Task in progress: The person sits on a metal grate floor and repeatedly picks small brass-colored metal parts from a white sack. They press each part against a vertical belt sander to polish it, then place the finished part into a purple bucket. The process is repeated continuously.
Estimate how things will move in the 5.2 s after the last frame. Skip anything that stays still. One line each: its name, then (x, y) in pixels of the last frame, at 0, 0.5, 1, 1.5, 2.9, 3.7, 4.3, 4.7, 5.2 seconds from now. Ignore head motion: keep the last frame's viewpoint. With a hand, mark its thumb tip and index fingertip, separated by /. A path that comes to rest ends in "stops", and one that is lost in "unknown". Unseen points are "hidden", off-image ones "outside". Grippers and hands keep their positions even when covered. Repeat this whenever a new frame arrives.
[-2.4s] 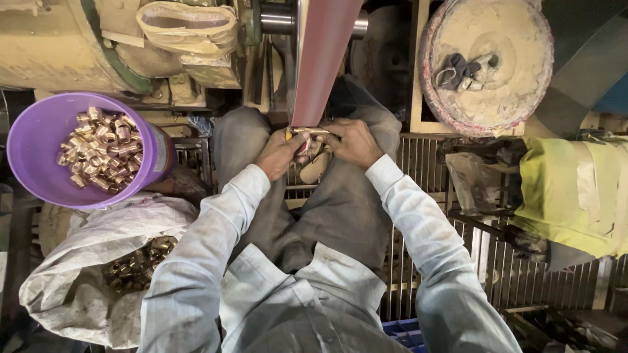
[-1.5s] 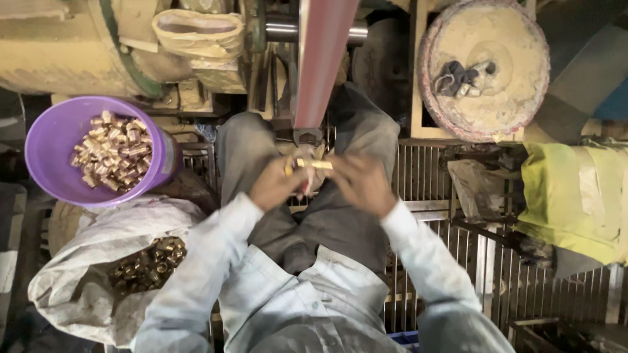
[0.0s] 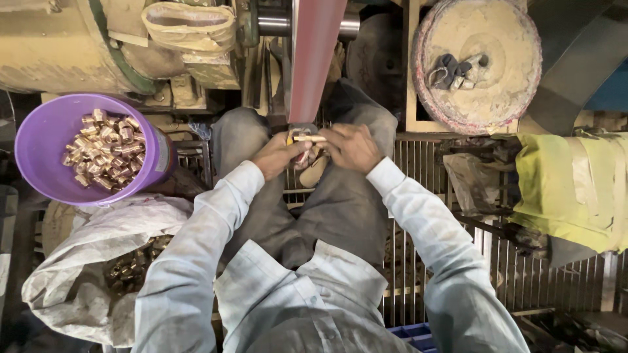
brass holding rod: (318, 138) (316, 127) (316, 125) (318, 149) (313, 126) (313, 126) (311, 125) (318, 127) (310, 194)
small brass fitting: (301, 137) (300, 126) (299, 125) (298, 149) (297, 126) (297, 126) (296, 126) (296, 127) (288, 189)
small yellow and red backing tool: (290, 139) (289, 130) (289, 129) (284, 154) (288, 129) (287, 130) (287, 128) (286, 129) (282, 199)
left hand: (308, 143)/(314, 144) (308, 130)/(315, 136) (306, 127)/(315, 133) (305, 157)/(310, 149) (308, 130)/(316, 133) (306, 133)/(314, 129) (307, 129)/(313, 130) (309, 128)/(314, 135) (279, 188)/(289, 173)
right hand: (325, 145)/(321, 132) (322, 133)/(317, 124) (319, 130)/(313, 123) (321, 154)/(316, 143) (320, 128)/(314, 123) (324, 131)/(316, 120) (317, 127)/(316, 122) (317, 115)/(319, 131) (308, 202)/(308, 195)

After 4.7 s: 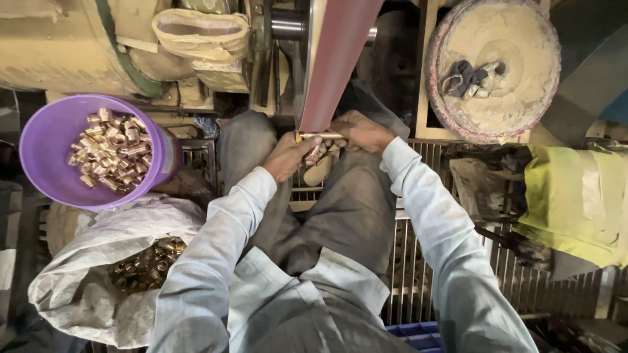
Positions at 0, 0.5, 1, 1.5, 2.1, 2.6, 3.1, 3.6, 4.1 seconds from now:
brass holding rod: (330, 136) (321, 208) (258, 232) (275, 237) (291, 236) (289, 235) (287, 240) (285, 244) (277, 257)
small brass fitting: (308, 135) (299, 201) (235, 217) hidden hidden hidden hidden hidden hidden
small yellow and red backing tool: (298, 137) (292, 210) hidden hidden hidden hidden hidden hidden (238, 272)
left hand: (322, 137)/(325, 144) (290, 199)/(300, 184) (240, 210)/(239, 206) (54, 150)/(45, 149) (186, 240)/(174, 231) (194, 239)/(179, 234) (185, 245)/(188, 236) (173, 266)/(164, 251) (258, 262)/(252, 245)
right hand: (329, 124)/(331, 140) (319, 216)/(319, 208) (265, 246)/(274, 235) (280, 247)/(281, 234) (296, 247)/(295, 244) (294, 247)/(294, 241) (293, 250)/(293, 240) (291, 255)/(290, 239) (292, 268)/(288, 249)

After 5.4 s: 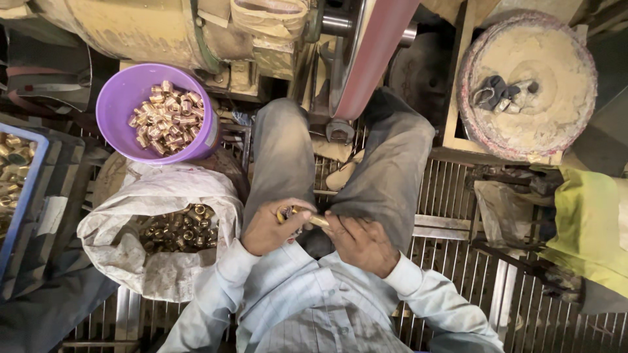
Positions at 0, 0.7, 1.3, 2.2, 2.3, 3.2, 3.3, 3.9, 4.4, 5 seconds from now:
brass holding rod: (319, 222) (333, 217) (354, 221) (360, 216) (363, 217) (358, 134) (358, 133) (359, 131) (358, 132) (364, 145)
small brass fitting: (298, 213) (317, 206) (328, 206) (337, 202) (338, 203) (342, 133) (343, 132) (343, 129) (342, 130) (342, 139)
small yellow and red backing tool: (281, 217) (305, 214) (314, 208) (315, 208) (315, 205) (330, 135) (330, 133) (331, 132) (330, 133) (328, 141)
left hand: (306, 215)/(312, 213) (308, 196)/(318, 199) (322, 212)/(326, 198) (310, 195)/(321, 187) (318, 202)/(324, 185) (339, 139)/(346, 139) (340, 137)/(347, 137) (342, 136)/(350, 134) (342, 135)/(348, 134) (341, 145)/(344, 139)
right hand: (327, 232)/(328, 213) (333, 229)/(326, 222) (345, 228)/(343, 212) (355, 228)/(350, 220) (359, 229)/(353, 217) (359, 141)/(364, 130) (360, 139)/(363, 129) (363, 137)/(365, 125) (360, 137)/(362, 129) (359, 152)/(364, 138)

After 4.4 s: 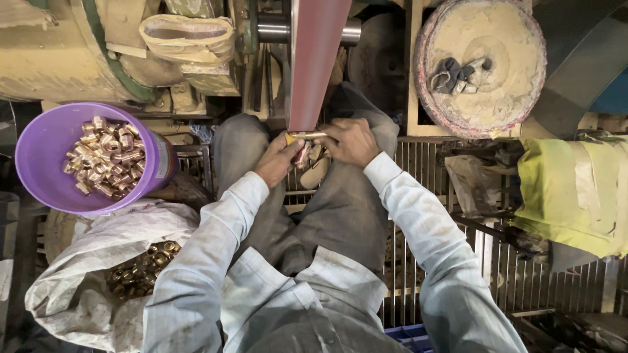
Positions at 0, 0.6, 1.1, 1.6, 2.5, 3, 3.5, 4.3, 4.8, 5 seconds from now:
brass holding rod: (318, 135) (325, 149) (318, 132) (321, 132) (314, 134) (318, 133) (320, 133) (314, 136) stops
right hand: (320, 140)/(321, 131) (321, 157)/(324, 141) (320, 138)/(320, 129) (319, 135)/(318, 129) (321, 140)/(319, 129) (320, 138)/(321, 130) (319, 133)/(327, 137) (321, 140)/(319, 131) (320, 140)/(319, 130) (316, 137)/(317, 132)

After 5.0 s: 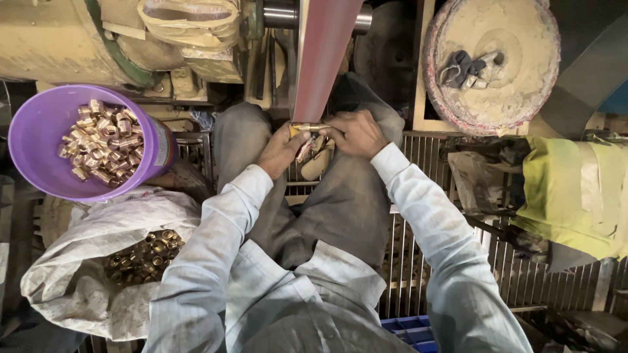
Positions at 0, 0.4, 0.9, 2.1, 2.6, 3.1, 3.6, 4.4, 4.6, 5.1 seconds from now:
brass holding rod: (322, 126) (324, 127) (329, 151) (316, 148) (269, 214) (270, 223) (285, 216) (286, 226) (293, 228) (296, 226)
small brass fitting: (305, 126) (306, 127) (303, 147) (297, 143) (258, 209) hidden hidden hidden hidden hidden
small brass fitting: hidden hidden hidden hidden hidden hidden hidden hidden (180, 242) (265, 236)
small yellow and red backing tool: (293, 130) (293, 132) (290, 150) (285, 148) hidden hidden hidden hidden (162, 260) (256, 247)
left hand: (307, 133)/(312, 129) (307, 133)/(313, 129) (304, 155)/(308, 143) (300, 149)/(303, 142) (255, 195)/(260, 206) (36, 161)/(48, 172) (167, 230)/(158, 237) (167, 237)/(158, 232) (180, 245)/(178, 240) (274, 237)/(270, 229)
right hand: (323, 131)/(324, 125) (321, 125)/(329, 131) (330, 159)/(324, 153) (320, 143)/(322, 162) (269, 225)/(279, 232) (270, 232)/(279, 227) (288, 226)/(297, 225) (286, 234)/(291, 225) (278, 240)/(288, 227) (285, 240)/(287, 219)

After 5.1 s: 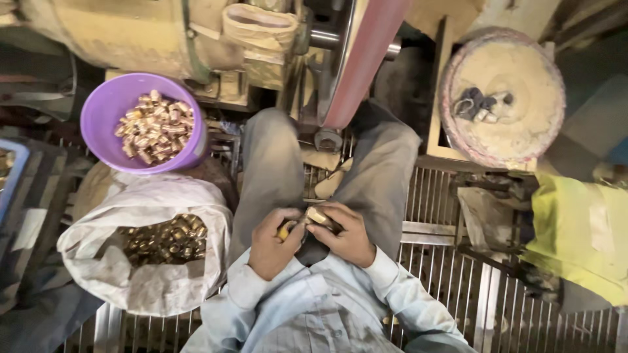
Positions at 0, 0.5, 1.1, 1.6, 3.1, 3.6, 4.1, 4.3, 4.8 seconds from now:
brass holding rod: (322, 219) (333, 223) (326, 222) (334, 217) (352, 141) (354, 141) (356, 142) (349, 178) (354, 202)
small brass fitting: (293, 224) (315, 227) (311, 218) (318, 206) (337, 139) (338, 139) (339, 141) (334, 175) (338, 197)
small yellow and red backing tool: (284, 232) (302, 239) (292, 227) (294, 212) (326, 141) (326, 142) (326, 143) (319, 176) (322, 196)
left hand: (301, 225)/(298, 217) (305, 217)/(321, 224) (313, 224)/(314, 214) (312, 211)/(316, 199) (339, 144)/(345, 146) (341, 142)/(345, 148) (341, 146)/(346, 152) (336, 185)/(342, 175) (340, 208)/(346, 190)
right hand: (311, 230)/(315, 210) (329, 231)/(328, 211) (329, 237)/(334, 219) (329, 225)/(330, 212) (351, 146)/(351, 138) (351, 145)/(349, 140) (352, 147)/(352, 144) (353, 184)/(355, 172) (355, 211)/(359, 193)

